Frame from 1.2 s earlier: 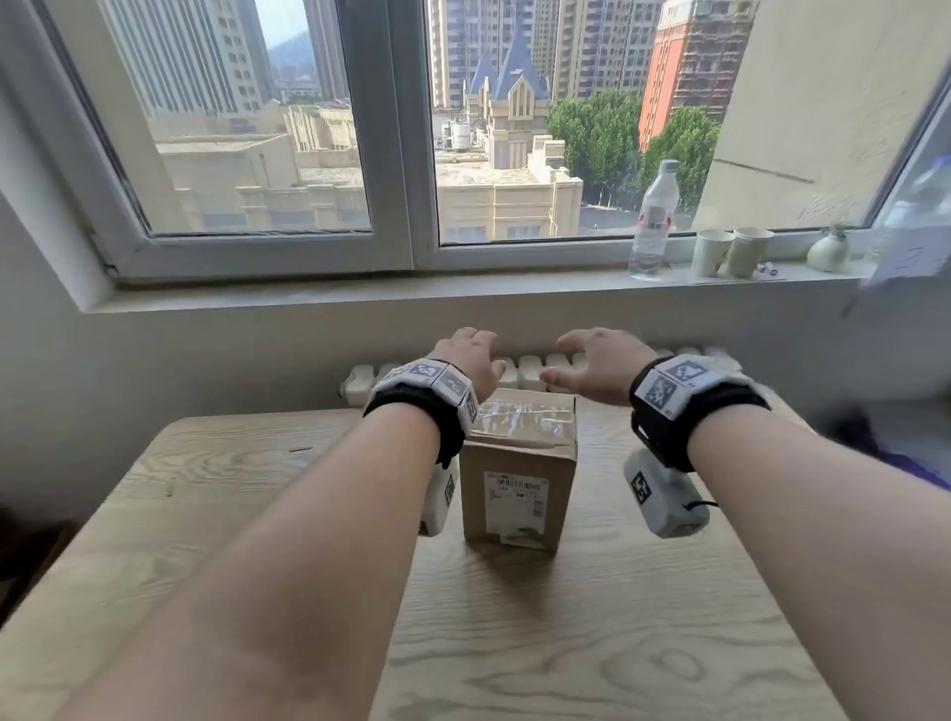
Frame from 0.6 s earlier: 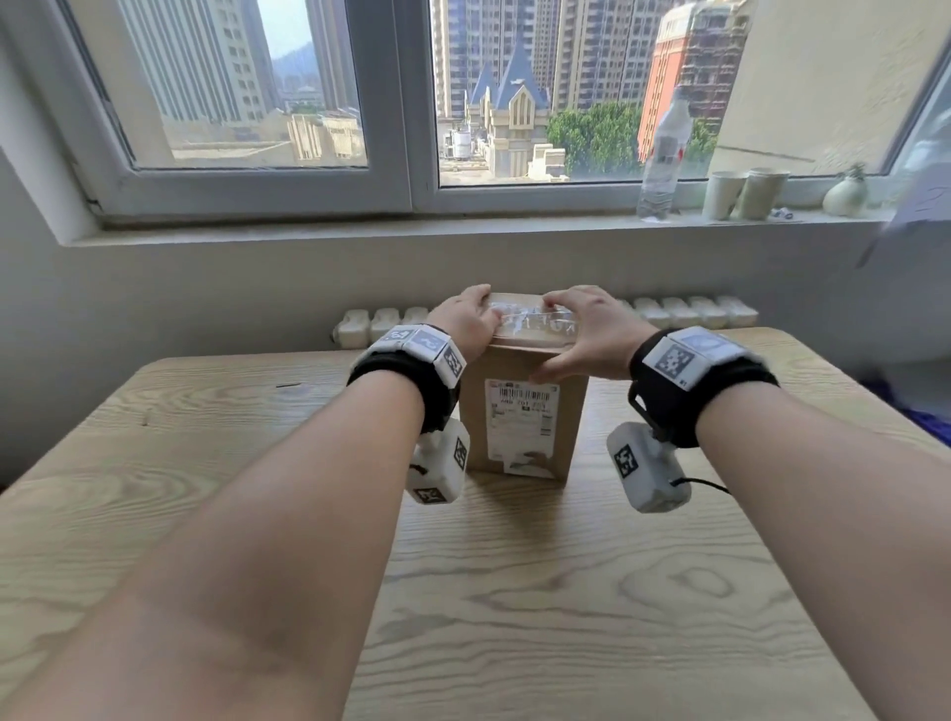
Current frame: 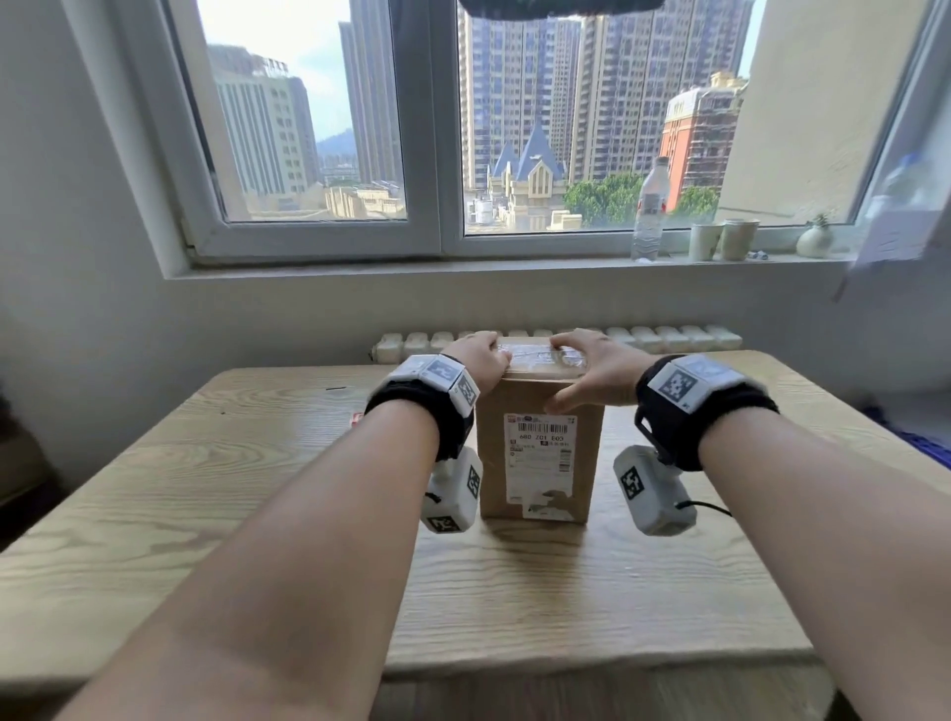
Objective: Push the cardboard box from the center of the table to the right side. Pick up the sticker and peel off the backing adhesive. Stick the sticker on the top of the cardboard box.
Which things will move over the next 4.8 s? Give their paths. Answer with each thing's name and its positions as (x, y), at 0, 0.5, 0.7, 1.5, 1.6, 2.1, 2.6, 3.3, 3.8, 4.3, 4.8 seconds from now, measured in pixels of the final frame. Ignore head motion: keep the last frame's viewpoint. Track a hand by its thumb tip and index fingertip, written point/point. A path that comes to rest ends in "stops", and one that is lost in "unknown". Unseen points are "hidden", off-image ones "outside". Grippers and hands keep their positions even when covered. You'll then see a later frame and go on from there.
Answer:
yellow and red fragile sticker: hidden (377, 439) (377, 439) (376, 436) (375, 436) (368, 441) (378, 409) (359, 432) (380, 440) (401, 435) (378, 413)
white backing paper: hidden hidden hidden hidden hidden hidden hidden hidden (298, 470) (325, 500) (281, 527)
left hand: (506, 350)/(494, 334) (358, 368)/(361, 372) (335, 410)/(343, 422) (368, 458)/(349, 439) (364, 457)/(348, 439) (348, 427)/(341, 422) (317, 418)/(331, 412) (342, 410)/(348, 398) (324, 428)/(344, 429) (327, 479)/(317, 480) (350, 410)/(348, 414)
right hand: (545, 407)/(550, 341) (405, 352)/(394, 341) (383, 412)/(375, 398) (394, 452)/(381, 455) (394, 449)/(381, 447) (374, 421)/(387, 385) (404, 371)/(406, 352) (345, 415)/(346, 411) (407, 419)/(397, 421) (411, 411)/(393, 422) (369, 415)/(363, 412)

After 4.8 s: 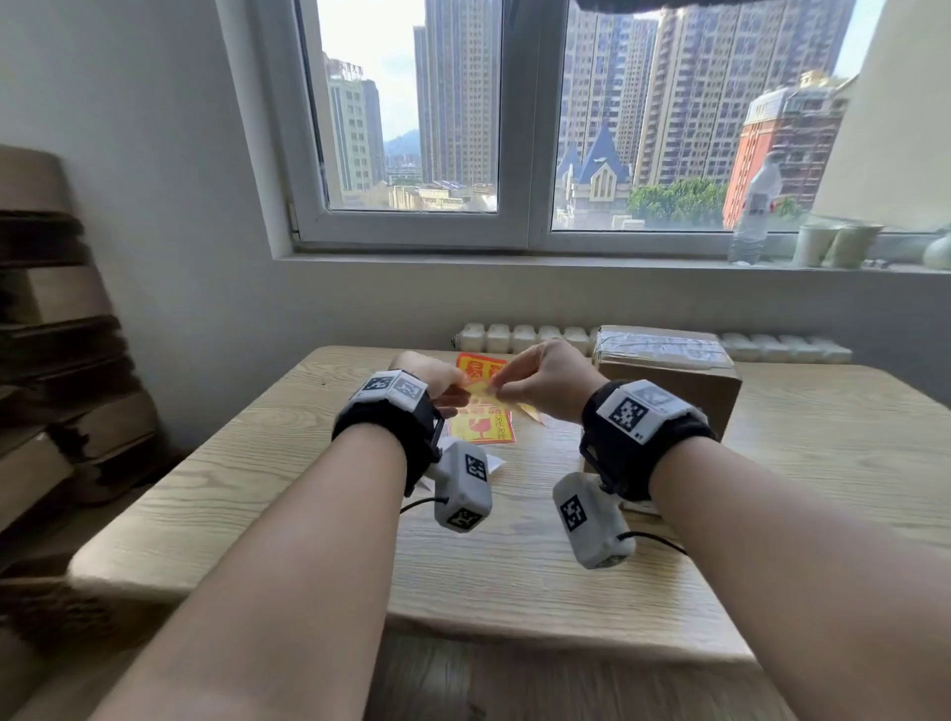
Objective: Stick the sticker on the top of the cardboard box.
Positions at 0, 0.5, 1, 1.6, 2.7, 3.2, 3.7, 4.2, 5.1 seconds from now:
brown cardboard box: (669, 398) (669, 398) (669, 398) (669, 398) (669, 398) (669, 398) (664, 421) (655, 376) (639, 360)
yellow and red fragile sticker: (498, 389) (542, 331) (660, 323) (662, 342) (665, 346) (657, 353) (657, 352) (654, 316) (636, 311)
left hand: (468, 385)/(469, 388) (494, 333)/(506, 317) (623, 335)/(618, 317) (641, 349)/(628, 330) (647, 343)/(638, 318) (652, 354)/(638, 327) (629, 336)/(602, 341) (606, 316)/(614, 328) (599, 300)/(600, 320)
right hand: (494, 390)/(486, 387) (592, 347)/(573, 335) (700, 332)/(698, 318) (703, 338)/(697, 327) (696, 344)/(695, 327) (667, 342)/(674, 321) (702, 331)/(716, 323) (705, 314)/(685, 338) (684, 298)/(675, 320)

